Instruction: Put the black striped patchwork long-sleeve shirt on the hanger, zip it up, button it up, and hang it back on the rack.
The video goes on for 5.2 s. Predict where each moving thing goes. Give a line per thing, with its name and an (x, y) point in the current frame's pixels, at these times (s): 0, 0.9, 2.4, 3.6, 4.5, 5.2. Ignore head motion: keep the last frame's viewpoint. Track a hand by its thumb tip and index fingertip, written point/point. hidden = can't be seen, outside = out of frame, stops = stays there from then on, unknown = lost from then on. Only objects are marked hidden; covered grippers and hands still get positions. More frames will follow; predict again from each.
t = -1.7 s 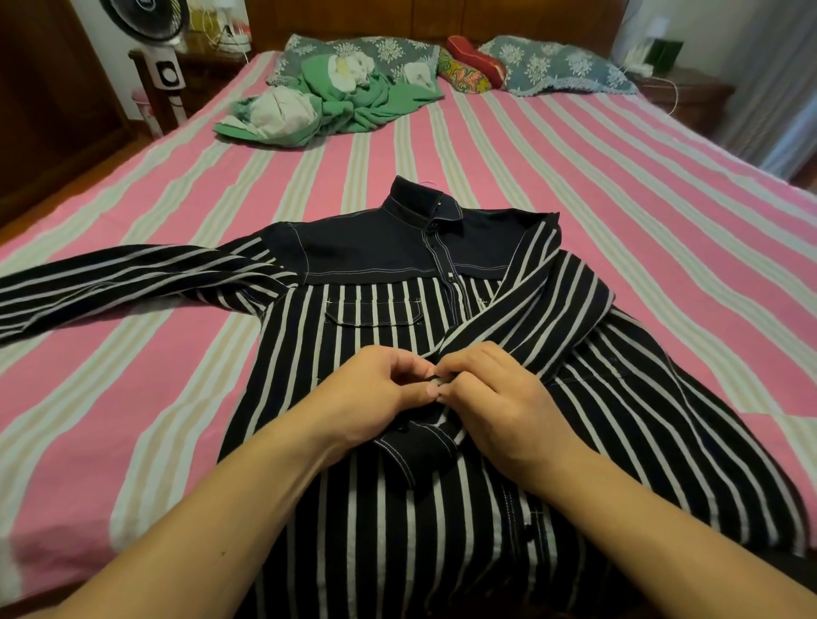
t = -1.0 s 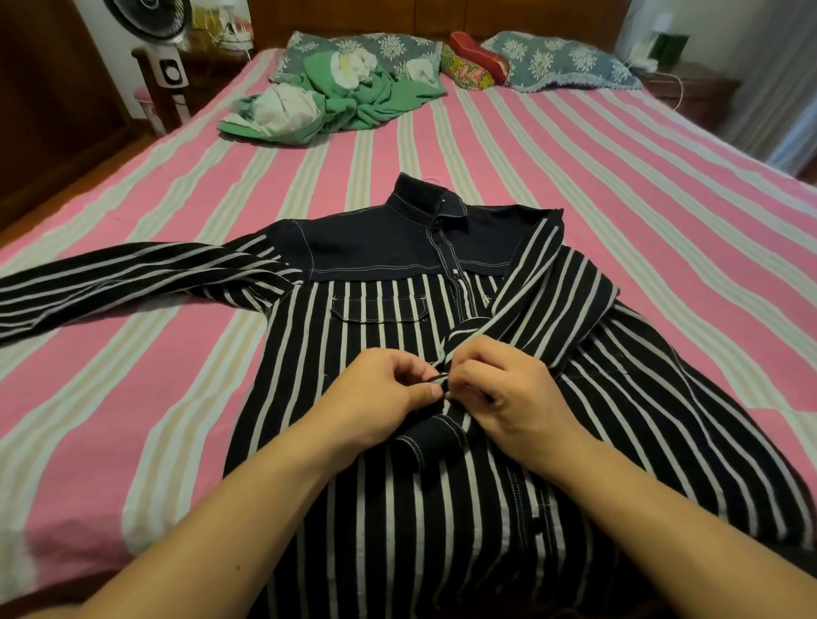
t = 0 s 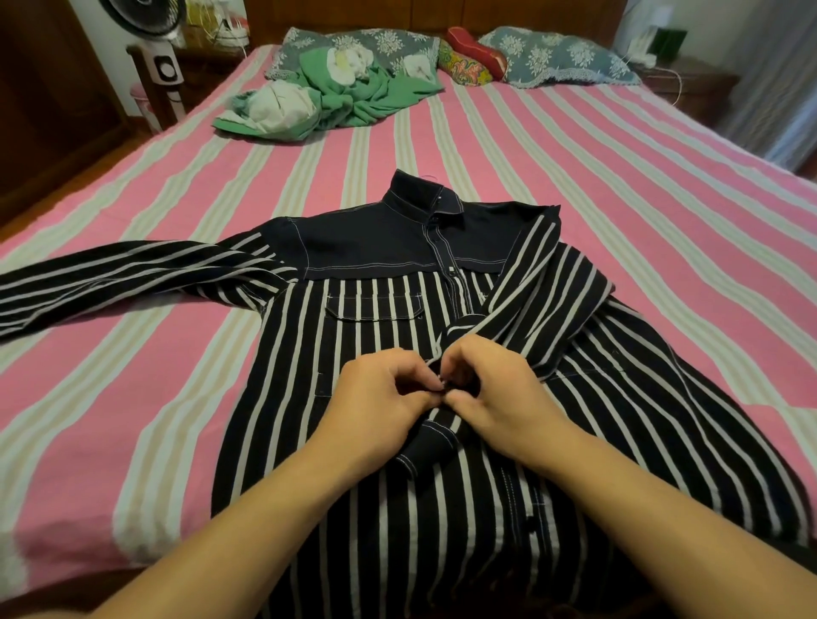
left hand: (440, 397)/(446, 387) (425, 386)/(437, 388) (370, 357)/(382, 364) (400, 393)/(409, 390) (398, 401)/(406, 395) (379, 369)/(394, 388)
right hand: (444, 393)/(441, 375) (446, 381)/(457, 383) (408, 423)/(394, 412) (428, 394)/(417, 398) (419, 396)/(420, 400) (424, 373)/(412, 372)

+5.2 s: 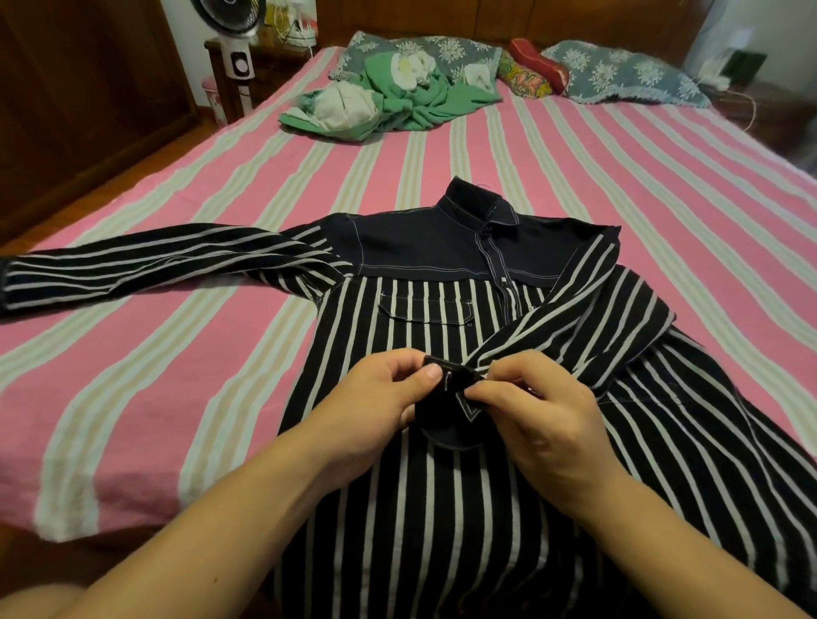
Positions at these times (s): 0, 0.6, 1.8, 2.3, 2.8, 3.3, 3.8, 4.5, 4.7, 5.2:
black striped patchwork shirt: (490, 347) (492, 347) (491, 351) (483, 352) (434, 296) (522, 371) (512, 384) (505, 384) (502, 381) (500, 374)
left hand: (436, 370)/(448, 391) (454, 399)/(470, 396) (438, 413)/(449, 394) (203, 311)/(210, 300) (15, 186)/(5, 182) (601, 366)/(616, 337) (372, 281)/(381, 276) (570, 446)/(533, 439) (568, 454)/(523, 436) (566, 416)/(556, 428)
right hand: (484, 380)/(471, 378) (467, 381)/(465, 388) (451, 402)/(460, 409) (312, 325)/(311, 287) (312, 291)/(302, 289) (764, 257)/(730, 264) (725, 369)/(737, 363) (553, 428)/(553, 395) (572, 412)/(558, 404) (572, 409)/(573, 415)

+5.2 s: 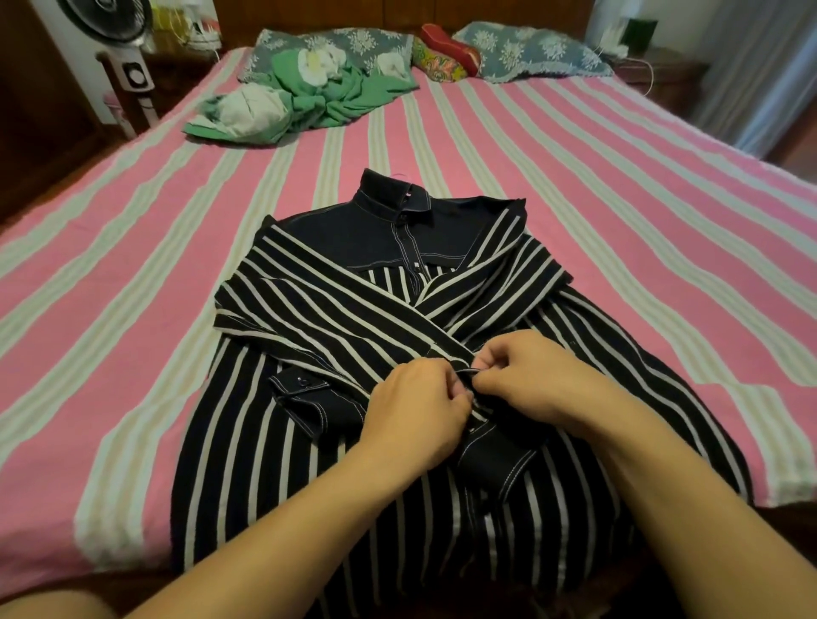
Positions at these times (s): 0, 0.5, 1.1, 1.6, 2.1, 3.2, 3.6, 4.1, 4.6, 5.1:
black striped patchwork shirt: (421, 357) (422, 359) (422, 359) (422, 356) (419, 357) (427, 368) (429, 366) (425, 370) (413, 367) (411, 371)
left hand: (467, 387)/(460, 400) (446, 387)/(453, 395) (439, 389)/(449, 392) (430, 379)/(424, 379) (423, 381)/(398, 378) (322, 433)/(356, 432) (416, 453)/(373, 467) (346, 432)/(334, 419) (297, 385)/(297, 363) (299, 408)/(289, 388)
right hand: (473, 379)/(473, 385) (455, 375)/(453, 383) (461, 388)/(446, 386) (454, 391)/(443, 382) (442, 380)/(432, 378) (422, 423)/(419, 417) (416, 409)/(430, 429) (392, 406)/(376, 420) (349, 369)/(329, 391) (327, 383)/(303, 404)

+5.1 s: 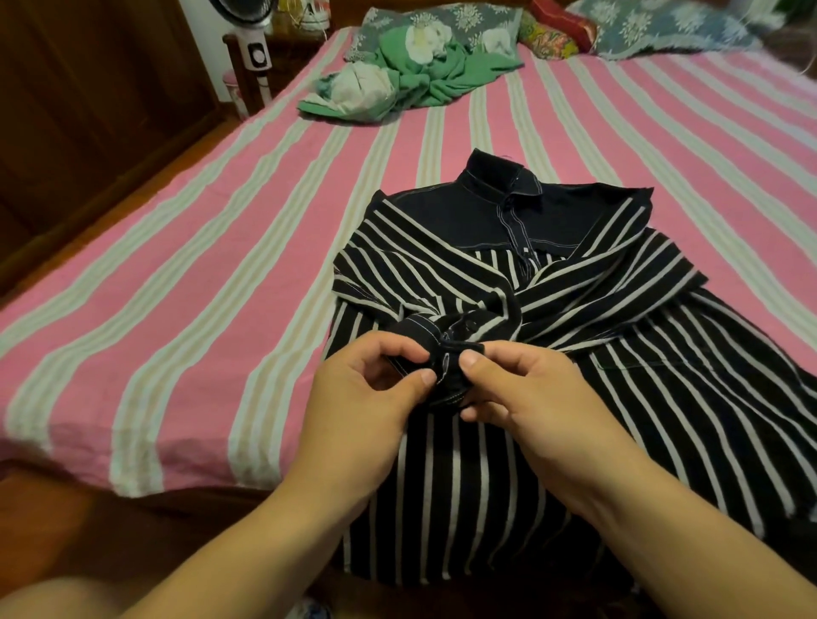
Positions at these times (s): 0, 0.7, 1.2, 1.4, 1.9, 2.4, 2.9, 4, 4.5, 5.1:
black striped patchwork shirt: (534, 355) (533, 358) (532, 358) (530, 357) (529, 355) (529, 360) (526, 344) (511, 262) (519, 304) (527, 311)
bright pink plastic hanger: hidden hidden hidden hidden hidden hidden hidden (533, 165) (557, 202) (532, 198)
left hand: (435, 373)/(432, 353) (427, 369)/(417, 356) (439, 369)/(443, 363) (419, 385)/(414, 377) (417, 393)/(399, 374) (422, 378)/(422, 375) (440, 236)/(454, 237) (448, 143)/(463, 131) (458, 170)/(470, 162) (473, 187)/(467, 171)
right hand: (463, 353)/(440, 370) (473, 396)/(440, 368) (444, 376)/(432, 357) (452, 374)/(430, 363) (440, 387)/(450, 397) (461, 394)/(429, 369) (573, 243)/(543, 234) (561, 159)/(555, 147) (589, 203)/(572, 205) (587, 189)/(577, 153)

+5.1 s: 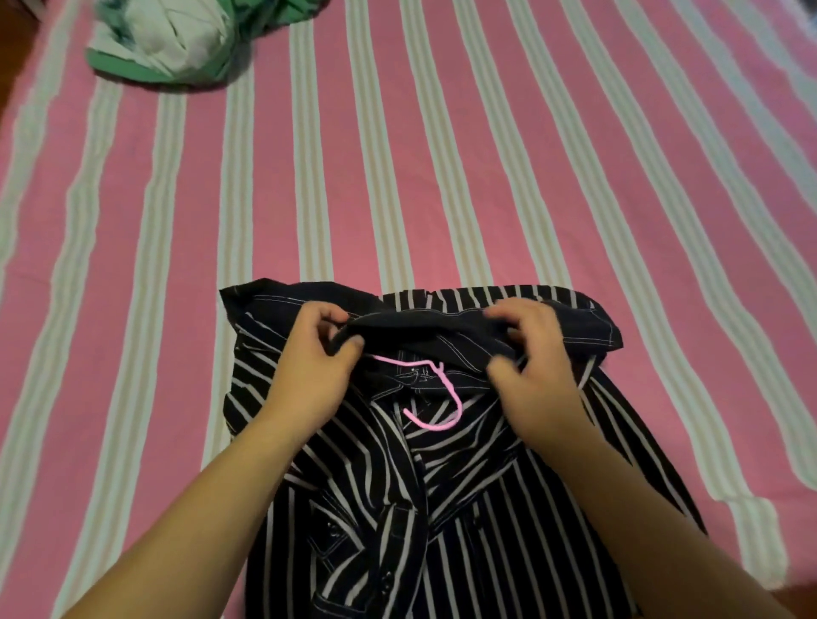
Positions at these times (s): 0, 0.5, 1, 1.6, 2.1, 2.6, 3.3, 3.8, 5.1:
black striped patchwork shirt: (440, 472) (437, 491) hidden hidden hidden hidden hidden hidden hidden
bright pink plastic hanger: (431, 370) (423, 336) hidden hidden hidden hidden hidden hidden hidden
left hand: (364, 339)/(354, 319) (322, 301)/(295, 358) unknown
right hand: (488, 355)/(476, 315) (460, 322)/(456, 320) unknown

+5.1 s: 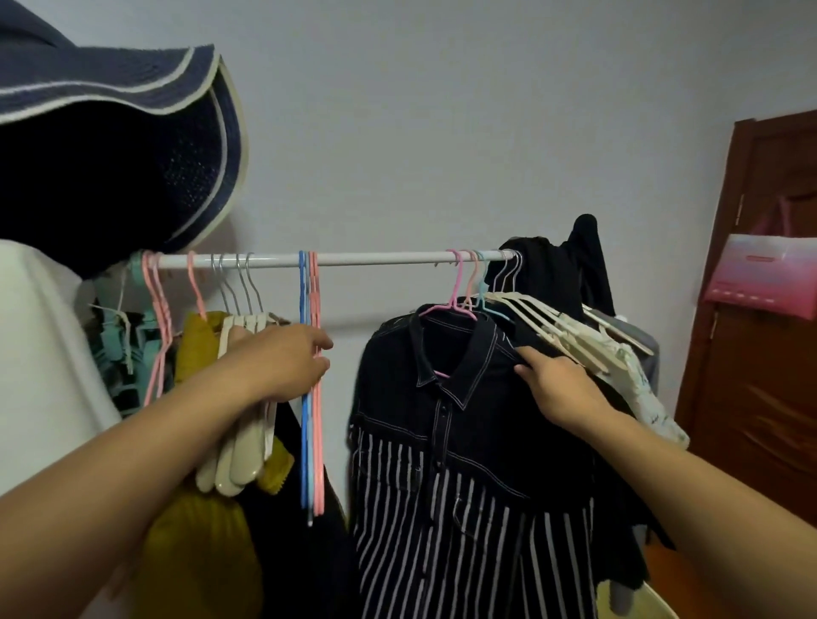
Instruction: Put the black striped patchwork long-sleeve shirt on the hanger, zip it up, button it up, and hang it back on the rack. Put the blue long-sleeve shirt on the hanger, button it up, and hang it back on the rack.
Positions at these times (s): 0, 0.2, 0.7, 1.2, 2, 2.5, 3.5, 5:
black striped patchwork shirt: (466, 466) (488, 464) (497, 448) (497, 448) (497, 448) hidden hidden hidden
bright pink plastic hanger: (453, 306) (481, 301) (476, 304) (476, 304) hidden hidden hidden hidden
thin salmon-pink hanger: (318, 389) (318, 389) (346, 399) (360, 394) (569, 387) hidden hidden hidden
left hand: (330, 352)/(334, 335) (329, 348)/(337, 333) (334, 348)/(341, 337) (332, 353)/(338, 322) (554, 321)/(559, 330) unknown
right hand: (517, 365)/(515, 361) (545, 351)/(545, 348) (345, 390)/(333, 416) (361, 383)/(349, 387) (627, 442)/(613, 427) unknown

